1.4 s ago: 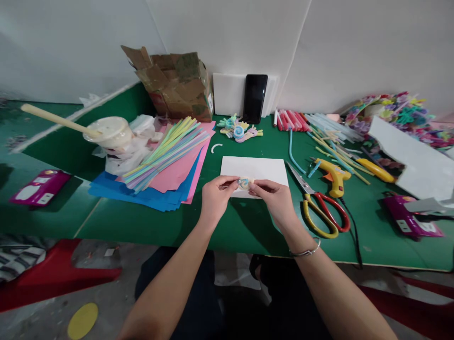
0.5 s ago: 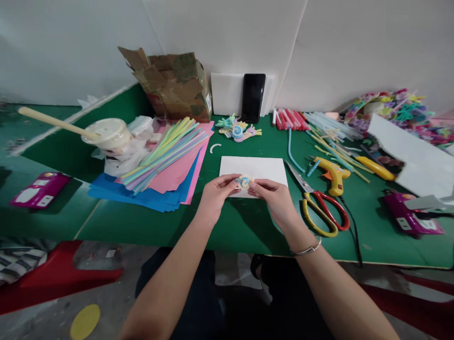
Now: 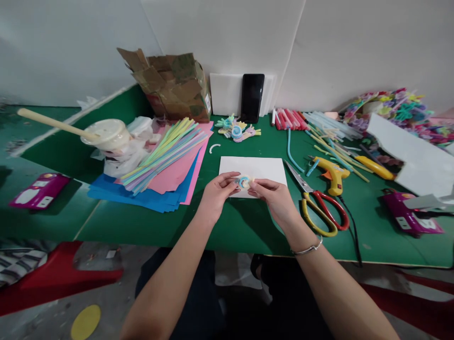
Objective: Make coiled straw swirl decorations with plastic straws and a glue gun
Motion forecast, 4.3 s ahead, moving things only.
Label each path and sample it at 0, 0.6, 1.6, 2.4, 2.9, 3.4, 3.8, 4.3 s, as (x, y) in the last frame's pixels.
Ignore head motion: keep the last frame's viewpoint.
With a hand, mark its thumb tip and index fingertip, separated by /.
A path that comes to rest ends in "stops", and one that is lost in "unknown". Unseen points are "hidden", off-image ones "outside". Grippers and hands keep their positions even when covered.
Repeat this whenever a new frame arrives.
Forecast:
blue and yellow coiled straw swirl: (244, 182) (242, 182) (243, 182) (240, 187) (241, 190) (240, 195) (238, 196) (245, 179)
left hand: (240, 181)/(239, 175) (240, 182)/(238, 180) (244, 180)/(244, 179) (239, 183)/(240, 185) (238, 186)/(241, 189) (239, 191)/(241, 194) (238, 192)/(240, 196) (229, 171)/(238, 174)
right hand: (250, 183)/(251, 182) (249, 184)/(250, 184) (249, 184)/(249, 184) (246, 187)/(244, 188) (247, 192)/(240, 195) (241, 198)/(239, 199) (238, 199)/(238, 199) (247, 185)/(247, 185)

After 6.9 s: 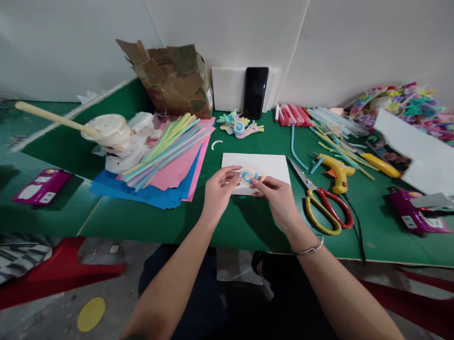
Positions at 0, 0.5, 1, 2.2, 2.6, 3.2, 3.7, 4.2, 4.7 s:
blue and yellow coiled straw swirl: (248, 177) (246, 179) (247, 182) (246, 186) (245, 192) (239, 200) (239, 193) (252, 175) (248, 175)
left hand: (241, 175)/(242, 170) (245, 181)/(245, 174) (245, 182)/(247, 178) (243, 186)/(249, 186) (242, 191)/(250, 192) (241, 198)/(244, 204) (235, 184)/(242, 181) (254, 178)/(253, 174) (248, 177)/(247, 179)
right hand: (251, 181)/(254, 186) (248, 183)/(250, 189) (249, 184)/(251, 187) (250, 182)/(251, 184) (246, 188)/(249, 189) (241, 199)/(241, 200) (243, 192)/(244, 192) (257, 176)/(256, 176) (253, 179)/(251, 180)

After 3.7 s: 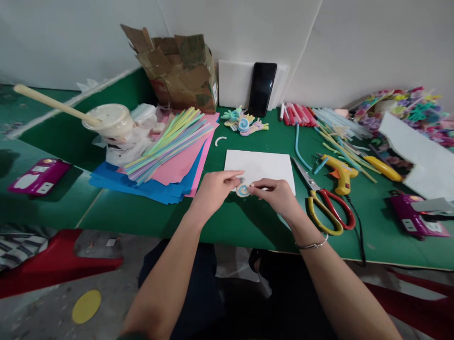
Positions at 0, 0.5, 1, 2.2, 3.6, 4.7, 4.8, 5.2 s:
blue and yellow coiled straw swirl: (243, 190) (257, 172) (253, 172) (252, 174) (251, 179) (246, 179) (247, 179) (247, 183)
left hand: (240, 181)/(247, 178) (260, 176)/(258, 171) (253, 174)/(252, 176) (252, 175)/(250, 178) (254, 183)/(250, 183) (243, 182)/(244, 181) (243, 182)/(244, 182) (243, 185)/(243, 185)
right hand: (247, 189)/(248, 189) (263, 173)/(261, 174) (258, 176)/(256, 177) (259, 178)/(254, 181) (255, 186)/(257, 183) (249, 184)/(250, 184) stops

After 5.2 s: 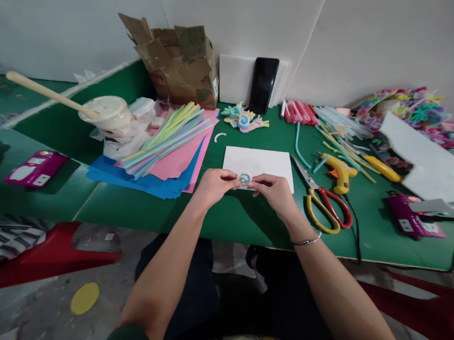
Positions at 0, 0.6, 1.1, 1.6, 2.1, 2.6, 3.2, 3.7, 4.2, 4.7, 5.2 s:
blue and yellow coiled straw swirl: (245, 179) (246, 175) (252, 172) (251, 171) (252, 171) (252, 171) (252, 169) (248, 166) (251, 169) stops
yellow hot glue gun: (341, 170) (341, 170) (341, 170) (341, 170) (341, 170) (342, 167) (340, 166) (342, 157) (297, 171) stops
left hand: (241, 182)/(241, 182) (242, 174)/(245, 178) (249, 176)/(249, 177) (249, 176)/(248, 180) (248, 177)/(248, 179) (250, 176)/(249, 179) (249, 175)/(249, 179) (246, 173)/(246, 176) (246, 176)/(246, 180) stops
right hand: (246, 183)/(248, 183) (248, 179)/(248, 178) (253, 175)/(253, 174) (252, 176)/(253, 174) (282, 165)/(277, 167) (340, 174)/(350, 184) (331, 176)/(338, 180) (334, 168)/(330, 172) (289, 186)/(304, 191) (288, 187)/(306, 194) (289, 188)/(306, 195)

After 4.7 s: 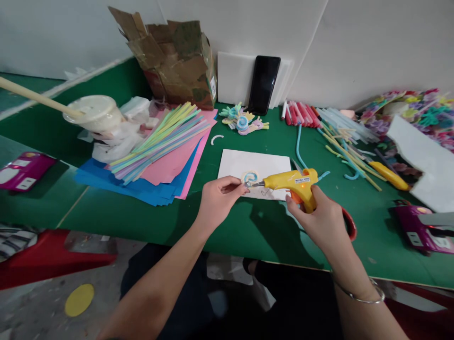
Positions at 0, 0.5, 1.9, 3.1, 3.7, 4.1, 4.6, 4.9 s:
blue and yellow coiled straw swirl: (250, 178) (250, 178) (249, 178) (249, 176) (251, 177) (255, 182) (261, 189) (260, 190)
yellow hot glue gun: (296, 182) (295, 183) (297, 182) (357, 180) (347, 191) stops
left hand: (246, 186)/(246, 191) (245, 186)/(246, 190) (245, 185)/(246, 190) (245, 184)/(246, 189) (248, 185)/(249, 190) (253, 189)/(253, 194) (256, 196)/(256, 199) (256, 197)/(256, 201)
right hand: (288, 197)/(308, 205) (288, 198)/(308, 206) (292, 196)/(313, 208) (347, 184)/(352, 197) (350, 181)/(350, 187) (265, 193)/(272, 184) (263, 202)/(264, 180) (263, 202)/(263, 183)

